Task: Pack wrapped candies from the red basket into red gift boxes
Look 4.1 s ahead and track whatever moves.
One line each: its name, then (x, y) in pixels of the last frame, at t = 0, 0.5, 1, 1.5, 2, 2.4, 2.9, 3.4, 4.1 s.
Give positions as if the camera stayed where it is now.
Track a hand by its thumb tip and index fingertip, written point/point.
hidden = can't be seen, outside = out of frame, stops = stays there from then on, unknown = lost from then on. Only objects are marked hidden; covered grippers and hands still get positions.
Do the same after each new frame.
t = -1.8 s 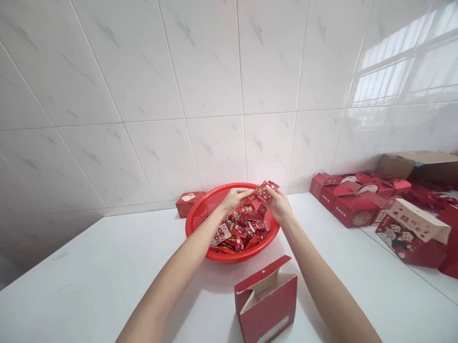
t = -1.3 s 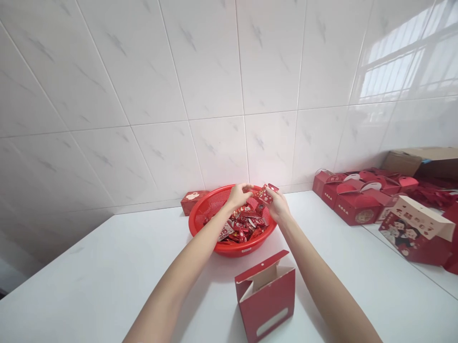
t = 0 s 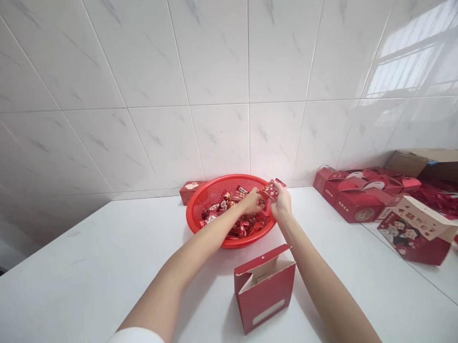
red gift box with oval window: (265, 290) (265, 290) (265, 290) (265, 290) (264, 277) (264, 281) (264, 281) (264, 282) (262, 276)
handful of red wrapped candies: (273, 190) (263, 186) (258, 181) (296, 182) (289, 233) (275, 237) (272, 235) (267, 266) (262, 303)
left hand: (262, 206)/(265, 205) (260, 182)/(255, 167) (244, 170)/(248, 176) (253, 300)/(265, 297) (261, 271)/(265, 247) (264, 276)/(262, 260) (263, 277)/(263, 256) (264, 282)/(268, 253) (250, 258)/(262, 229)
right hand: (271, 179)/(274, 183) (262, 178)/(263, 179) (263, 181)/(259, 179) (298, 183)/(296, 174) (288, 248)/(276, 242) (264, 249)/(264, 253) (258, 250)/(257, 249) (263, 264)/(253, 255) (270, 233)/(262, 217)

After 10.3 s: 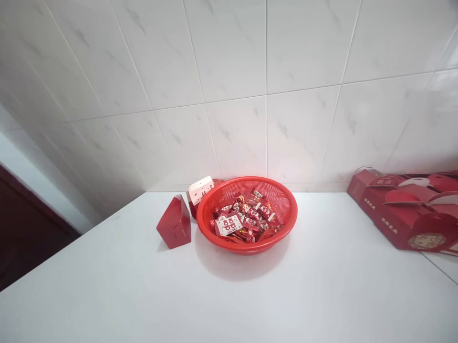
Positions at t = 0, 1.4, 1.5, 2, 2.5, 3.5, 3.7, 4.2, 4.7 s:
red square gift box with rope handles: hidden hidden hidden hidden (194, 291) (219, 319) (238, 323) outside outside

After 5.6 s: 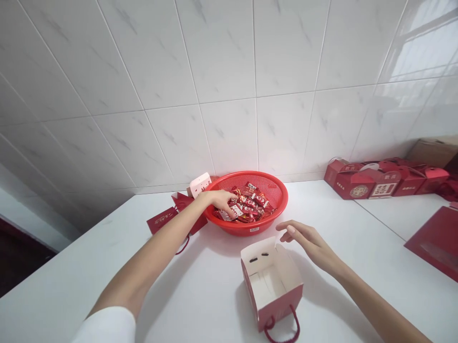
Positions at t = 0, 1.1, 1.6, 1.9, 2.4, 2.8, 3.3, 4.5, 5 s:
handful of red and gold wrapped candies: hidden hidden hidden (258, 179) (291, 229) (283, 237) (280, 232) (280, 232) (287, 227)
left hand: (231, 218)/(238, 203) (240, 214)/(238, 204) (245, 194)/(240, 198) (255, 181)/(255, 184) (273, 201)/(279, 203) (247, 196)/(253, 193) (254, 173)/(251, 179) (238, 198)/(237, 195) (260, 189)/(256, 182)
right hand: (287, 226)/(277, 233) (272, 250)/(270, 256) (273, 249)/(272, 256) (281, 229)/(274, 238) (286, 223)/(280, 228) (275, 237)/(275, 234) (276, 236)/(274, 229) (279, 233)/(278, 237) (285, 228)/(282, 228)

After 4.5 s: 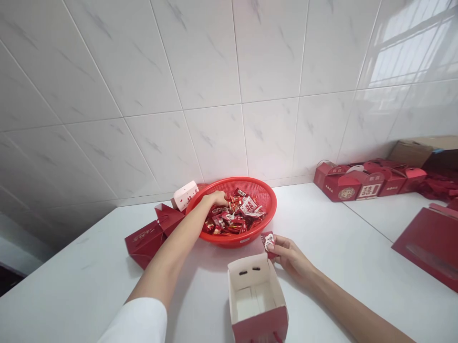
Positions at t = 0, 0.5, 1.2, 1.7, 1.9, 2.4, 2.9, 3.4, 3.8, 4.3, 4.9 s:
handful of red and gold wrapped candies: (268, 244) (276, 238) (280, 226) (280, 232) (280, 234) (284, 234) (282, 236) (281, 229) (288, 224) stops
red plastic basket: (231, 212) (231, 212) (231, 212) (231, 212) (231, 212) (231, 212) (231, 212) (231, 212) (248, 208) stops
left hand: (228, 207)/(226, 204) (248, 198)/(244, 190) (277, 234)/(286, 216) (239, 200)/(240, 199) (237, 202)/(238, 200) (252, 199)/(253, 197) (258, 232)/(263, 232) (262, 239)/(273, 213) (269, 222)/(280, 196) (246, 207)/(244, 206) (244, 192)/(244, 188)
right hand: (267, 246)/(267, 249) (273, 240)/(270, 240) (284, 227)/(278, 222) (282, 236)/(278, 233) (282, 241)/(278, 234) (281, 234)/(278, 234) (278, 233)/(273, 231) (281, 231)/(278, 226) (290, 226)/(288, 221) stops

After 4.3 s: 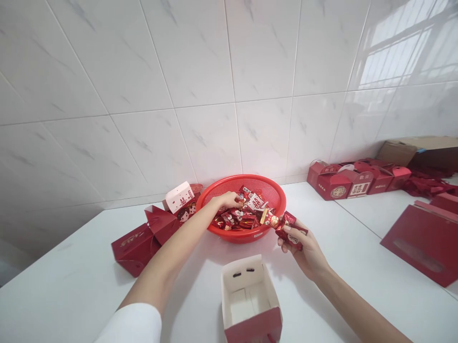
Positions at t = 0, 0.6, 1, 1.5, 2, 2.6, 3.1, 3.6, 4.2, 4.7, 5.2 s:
red square gift box with rope handles: (251, 302) (251, 302) (251, 302) (251, 302) (251, 302) (251, 302) (251, 302) (251, 302) (235, 291) (241, 297) (239, 295)
handful of red and gold wrapped candies: (283, 224) (283, 225) (283, 225) (280, 226) (279, 227) (274, 232) (250, 248) (236, 254) (232, 281) hidden hidden
left hand: (241, 207)/(238, 206) (239, 192)/(238, 188) (247, 205)/(245, 198) (245, 214)/(249, 212) (231, 204)/(235, 201) (246, 253)/(244, 257) (226, 245)/(230, 252) (230, 240)/(226, 248) (225, 256)/(238, 247) (230, 279)/(232, 279) (243, 288)/(231, 272)
right hand: (283, 226)/(280, 221) (283, 226)/(282, 224) (282, 228)/(281, 225) (278, 230)/(276, 225) (278, 229)/(276, 226) (278, 239)/(277, 231) (252, 262)/(238, 256) (226, 242)/(234, 243) (247, 267)/(248, 260) (262, 261)/(265, 254) (262, 262)/(259, 260)

